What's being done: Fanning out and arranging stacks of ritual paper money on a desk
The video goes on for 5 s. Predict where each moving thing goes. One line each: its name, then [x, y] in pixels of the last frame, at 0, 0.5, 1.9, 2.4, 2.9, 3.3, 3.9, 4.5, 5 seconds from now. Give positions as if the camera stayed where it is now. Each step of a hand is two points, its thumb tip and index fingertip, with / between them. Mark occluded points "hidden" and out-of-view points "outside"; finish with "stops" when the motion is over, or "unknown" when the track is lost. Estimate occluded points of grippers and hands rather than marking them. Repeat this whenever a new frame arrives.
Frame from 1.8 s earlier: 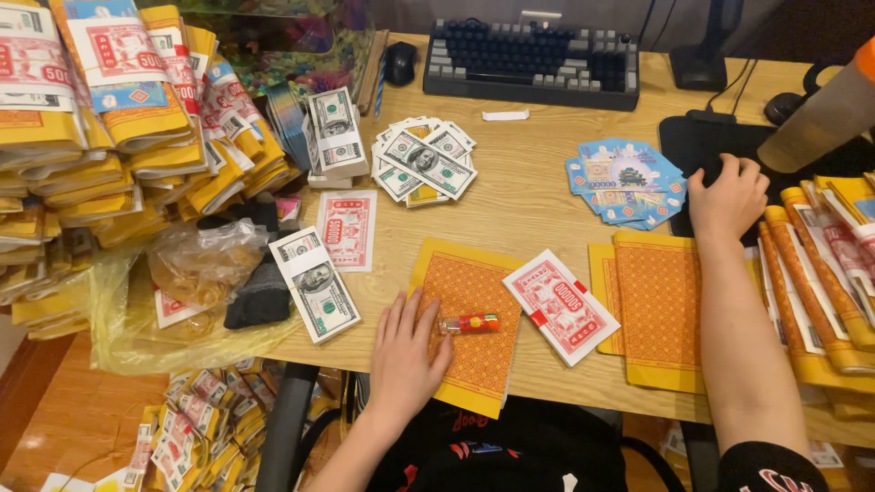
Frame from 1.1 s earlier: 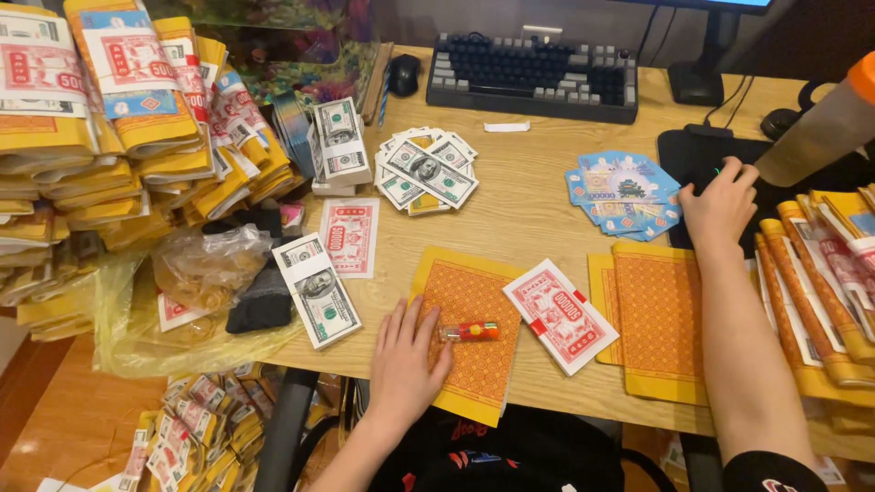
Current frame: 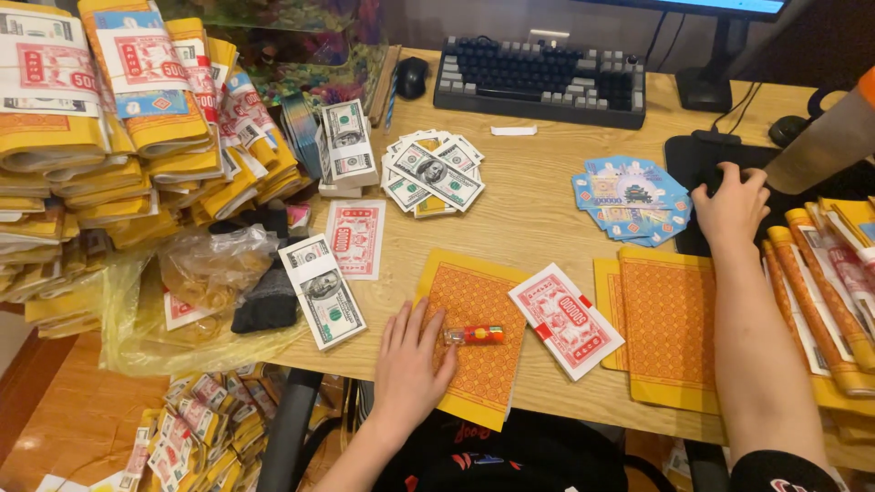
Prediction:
red-and-white paper money stack with red band: [566, 321] [566, 321] [566, 321] [570, 304] [545, 310] [549, 296] [575, 280] [555, 273] [558, 269]
red lighter: [474, 335] [474, 335] [553, 263] [585, 262] [577, 284] [584, 278] hidden hidden hidden
black mouse with green logo: [723, 182] [722, 174] [726, 210] stops
yellow joss paper stack with orange pattern: [469, 339] [469, 339] [435, 325] stops
left hand: [454, 348]/[442, 311] [454, 347]/[440, 310] [464, 300]/[467, 287] [558, 334]/[563, 328] [544, 361]/[562, 333] [553, 313]/[554, 308] [554, 296]/[559, 287] [559, 297]/[555, 288] [567, 317]/[577, 314]
right hand: [704, 186]/[722, 167] [695, 178]/[718, 152] [559, 279]/[574, 274] [590, 277]/[607, 277] [581, 303]/[597, 294] [587, 293]/[605, 298] [560, 322]/[581, 262] [570, 323]/[580, 268] [579, 319]/[594, 277]

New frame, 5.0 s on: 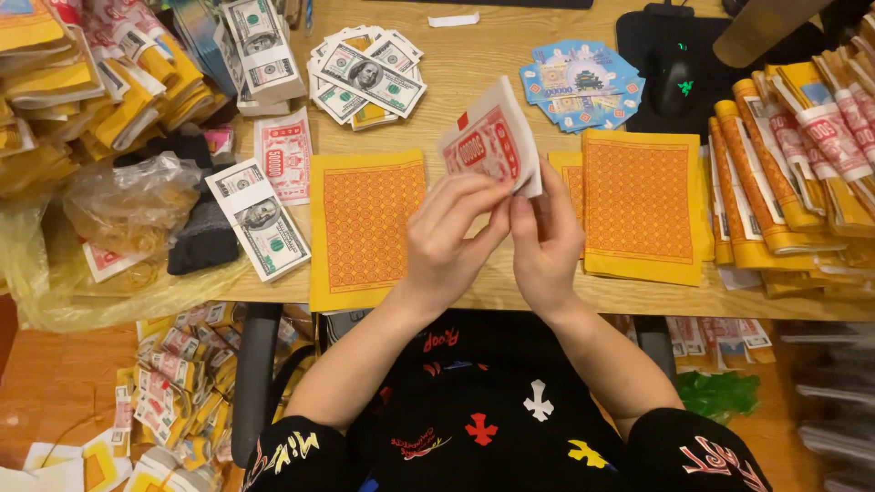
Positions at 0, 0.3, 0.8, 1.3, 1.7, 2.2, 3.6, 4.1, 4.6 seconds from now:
red-and-white paper money stack with red band: [492, 144] [498, 137] [486, 154] [458, 177] [379, 171] [376, 226] [470, 258] [463, 241] [465, 231]
red-and-white 500000 paper money stack: hidden hidden hidden [557, 157] [620, 192] [609, 216] stops
red lighter: hidden hidden hidden [502, 214] [502, 214] [491, 203] [497, 264] hidden hidden
left hand: [507, 196]/[514, 188] [504, 189]/[492, 156] [480, 181]/[491, 170] [445, 166]/[463, 150] [362, 197]/[348, 179] [354, 215]/[418, 189] [462, 212]/[504, 199] [439, 207]/[485, 204] [439, 202]/[476, 203]
right hand: [522, 201]/[536, 156] [517, 188]/[520, 168] [480, 204]/[473, 181] [551, 161]/[561, 120] [622, 177]/[637, 133] [505, 205]/[504, 192] [482, 271]/[469, 246] [475, 261]/[468, 251] [473, 255]/[465, 246]

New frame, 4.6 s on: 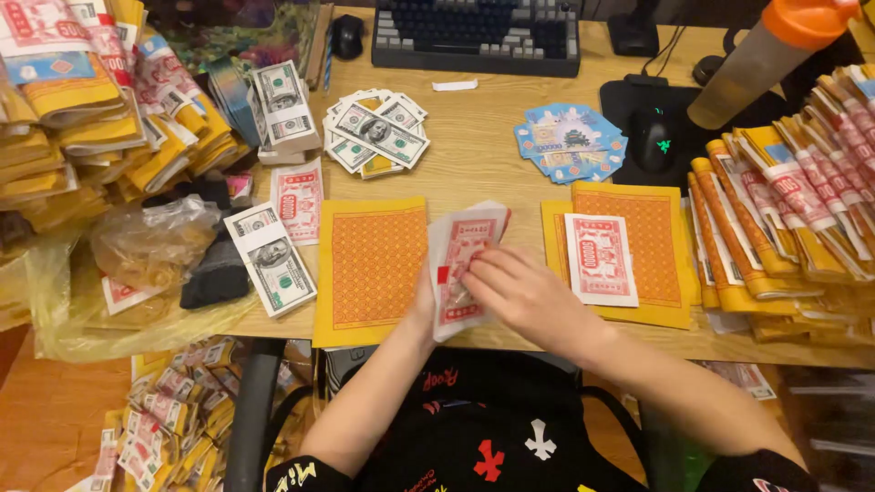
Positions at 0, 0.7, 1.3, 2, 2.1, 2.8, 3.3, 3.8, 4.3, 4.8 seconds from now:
red-and-white paper money stack with red band: [465, 268] [468, 268] [457, 263] [458, 262] [457, 266] [454, 266] [435, 257] [432, 258] [431, 257] [488, 221]
red lighter: hidden hidden hidden [453, 269] [454, 270] [458, 275] [428, 271] [431, 272] [434, 273] [474, 244]
left hand: [441, 243]/[476, 244] [427, 233]/[480, 230] [420, 219]/[476, 218] [412, 202]/[471, 182] [411, 210]/[465, 183] [404, 212]/[485, 206] [391, 228]/[433, 189] [390, 218]/[448, 208] [414, 241]/[435, 231] [468, 255]/[467, 239]
right hand: [472, 288]/[465, 279] [476, 280]/[469, 273] [467, 281]/[452, 262] [460, 283]/[458, 265] [461, 281]/[456, 274] [461, 287]/[463, 266] [439, 272]/[433, 260] [444, 273]/[436, 271] [437, 281]/[442, 261] [465, 258]/[474, 232]

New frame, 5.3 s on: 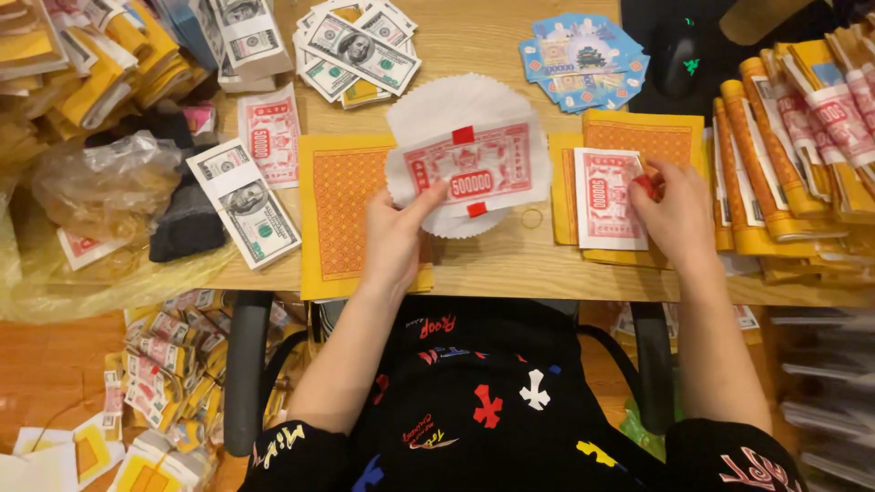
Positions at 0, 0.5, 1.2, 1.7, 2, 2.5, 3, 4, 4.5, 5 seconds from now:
red-and-white paper money stack with red band: [469, 161] [509, 193] [529, 194] [527, 197] [528, 202] [522, 204] [530, 228] [508, 239] [504, 236] [501, 234]
thin bunch of red-and-white paper notes: hidden hidden hidden hidden hidden hidden [490, 199] [525, 174] [506, 75] [469, 92]
red lighter: [643, 182] [664, 180] stops
left hand: [456, 184]/[441, 173] [486, 219]/[470, 204] [446, 189]/[447, 179] [445, 193]/[446, 185] [442, 194]/[429, 172] [445, 194]/[436, 176] [492, 241]/[484, 209] [492, 204]/[461, 124] [483, 202]/[492, 181] [503, 257]/[505, 250]
right hand: [630, 186]/[647, 161] [531, 202]/[553, 153] [535, 211]/[548, 174] [531, 214]/[538, 176] [532, 217]/[537, 178] [527, 216]/[528, 179] [525, 225]/[531, 190] [545, 177]/[553, 164] [531, 77]/[534, 61] [551, 189]/[538, 182]

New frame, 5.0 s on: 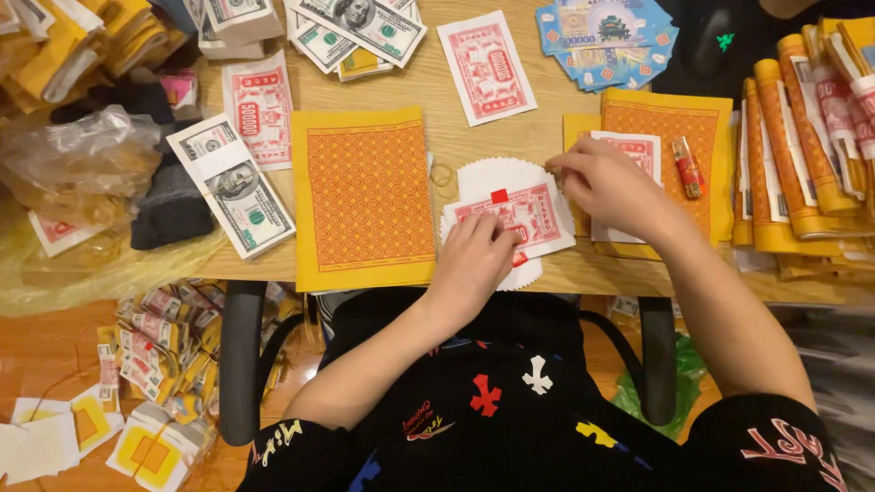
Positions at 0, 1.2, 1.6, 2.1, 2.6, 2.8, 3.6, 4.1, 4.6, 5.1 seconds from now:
red-and-white paper money stack with red band: [510, 224] [508, 224] [513, 223] [530, 196] [519, 155] [543, 57] [481, 64] [477, 57] [474, 41] [476, 42]
left hand: [511, 248]/[513, 241] [508, 247]/[518, 199] [507, 242]/[505, 182] [481, 191]/[479, 174] [485, 176]/[466, 145] [456, 155]/[446, 110] [505, 164]/[488, 126] [491, 143]/[473, 97] [497, 178]/[493, 154] [502, 249]/[503, 250]
right hand: [566, 177]/[552, 168] [545, 180]/[539, 165] [550, 175]/[537, 166] [568, 198]/[611, 144] [530, 160]/[550, 135] [565, 23]/[565, 22] [472, 96]/[459, 79] [479, 96]/[466, 72] [496, 80]/[486, 57] [542, 171]/[514, 163]

